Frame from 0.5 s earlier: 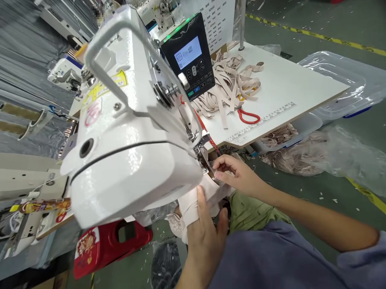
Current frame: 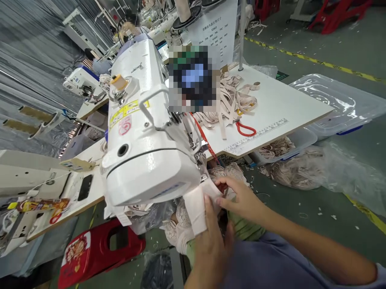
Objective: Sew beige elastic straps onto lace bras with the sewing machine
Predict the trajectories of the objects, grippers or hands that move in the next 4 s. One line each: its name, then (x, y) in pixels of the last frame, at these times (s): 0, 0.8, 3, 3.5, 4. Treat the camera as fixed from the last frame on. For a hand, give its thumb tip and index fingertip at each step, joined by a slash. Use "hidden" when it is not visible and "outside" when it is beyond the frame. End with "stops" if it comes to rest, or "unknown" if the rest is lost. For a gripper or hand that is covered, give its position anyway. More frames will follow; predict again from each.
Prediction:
beige lace bra: (199, 205) (236, 232) (193, 233) (249, 224) (245, 227)
left hand: (224, 221)/(207, 199) (224, 230)/(229, 210) (192, 233)/(196, 245) (233, 204)/(234, 214) (232, 210)/(233, 201)
right hand: (215, 196)/(214, 189) (232, 219)/(234, 227) (199, 243)/(198, 232) (225, 163)/(229, 156) (214, 141)/(224, 141)

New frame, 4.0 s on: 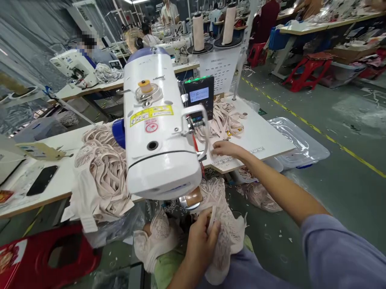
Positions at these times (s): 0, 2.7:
beige lace bra: (224, 237) (200, 221)
left hand: (216, 219)/(217, 211) (190, 206)/(196, 199)
right hand: (207, 153)/(216, 155) (189, 177)/(195, 177)

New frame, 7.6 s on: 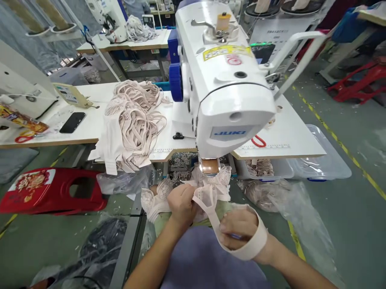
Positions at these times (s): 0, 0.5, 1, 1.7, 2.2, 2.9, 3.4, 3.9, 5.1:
beige lace bra: (211, 207) (244, 226) (207, 195) (215, 205) (207, 210) (212, 209) (209, 206) (212, 206) (219, 197)
left hand: (199, 187)/(198, 198) (234, 233)/(226, 239) (170, 182)/(173, 178) (208, 194)/(205, 204) (202, 194)/(204, 199) (204, 190)/(202, 201) (205, 191)/(209, 195) (207, 188)/(207, 189) (211, 186)/(215, 188)

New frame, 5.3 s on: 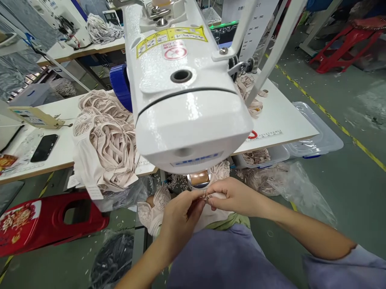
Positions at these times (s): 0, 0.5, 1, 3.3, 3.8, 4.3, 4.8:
beige lace bra: (212, 213) (213, 210) (212, 196) hidden hidden (210, 196) (188, 217)
left hand: (201, 200)/(205, 197) (200, 191)/(203, 195) (185, 189)/(198, 180) (200, 188)/(200, 174) (189, 188)/(197, 178) (198, 194)/(198, 195) (175, 203)/(168, 218)
right hand: (210, 201)/(209, 209) (207, 188)/(206, 194) (206, 176)/(217, 180) unknown

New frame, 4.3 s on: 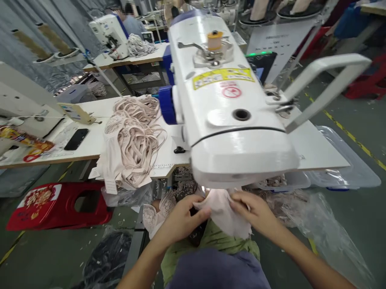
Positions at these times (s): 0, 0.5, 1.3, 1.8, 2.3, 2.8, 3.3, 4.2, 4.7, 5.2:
beige lace bra: (224, 212) (199, 230) (209, 227) (215, 226) (231, 227) (233, 224) (225, 231) (218, 229) (214, 226) (224, 231)
red and yellow handled scissors: hidden hidden hidden hidden (266, 144) (264, 165) (287, 234) (236, 233) (232, 229) (258, 157)
left hand: (213, 208)/(211, 209) (187, 212)/(179, 226) (199, 206)/(204, 208) (204, 204)/(201, 216) (213, 210)/(211, 218) (210, 208)/(212, 210) (212, 209)/(212, 215) (210, 205)/(206, 217) (204, 203)/(204, 213) (201, 205)/(204, 206)
right hand: (230, 201)/(234, 211) (202, 200)/(202, 200) (205, 206)/(202, 201) (248, 170)/(241, 168) (265, 140)/(266, 133) (275, 171)/(273, 171) (283, 239)/(282, 222) (245, 245)/(234, 224) (238, 232)/(228, 219) (255, 155)/(253, 152)

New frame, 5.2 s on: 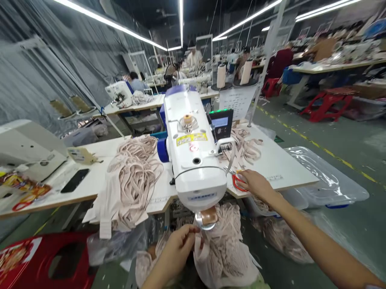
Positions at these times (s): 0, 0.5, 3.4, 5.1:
beige lace bra: (220, 261) (229, 261) (220, 242) (244, 283)
red and yellow handled scissors: (239, 181) (241, 172) stops
left hand: (196, 234)/(200, 236) (226, 251)/(223, 265) (200, 227)/(203, 226) (233, 251)/(225, 269)
right hand: (239, 180)/(237, 177) (230, 247)/(214, 240) (219, 208)/(210, 210) unknown

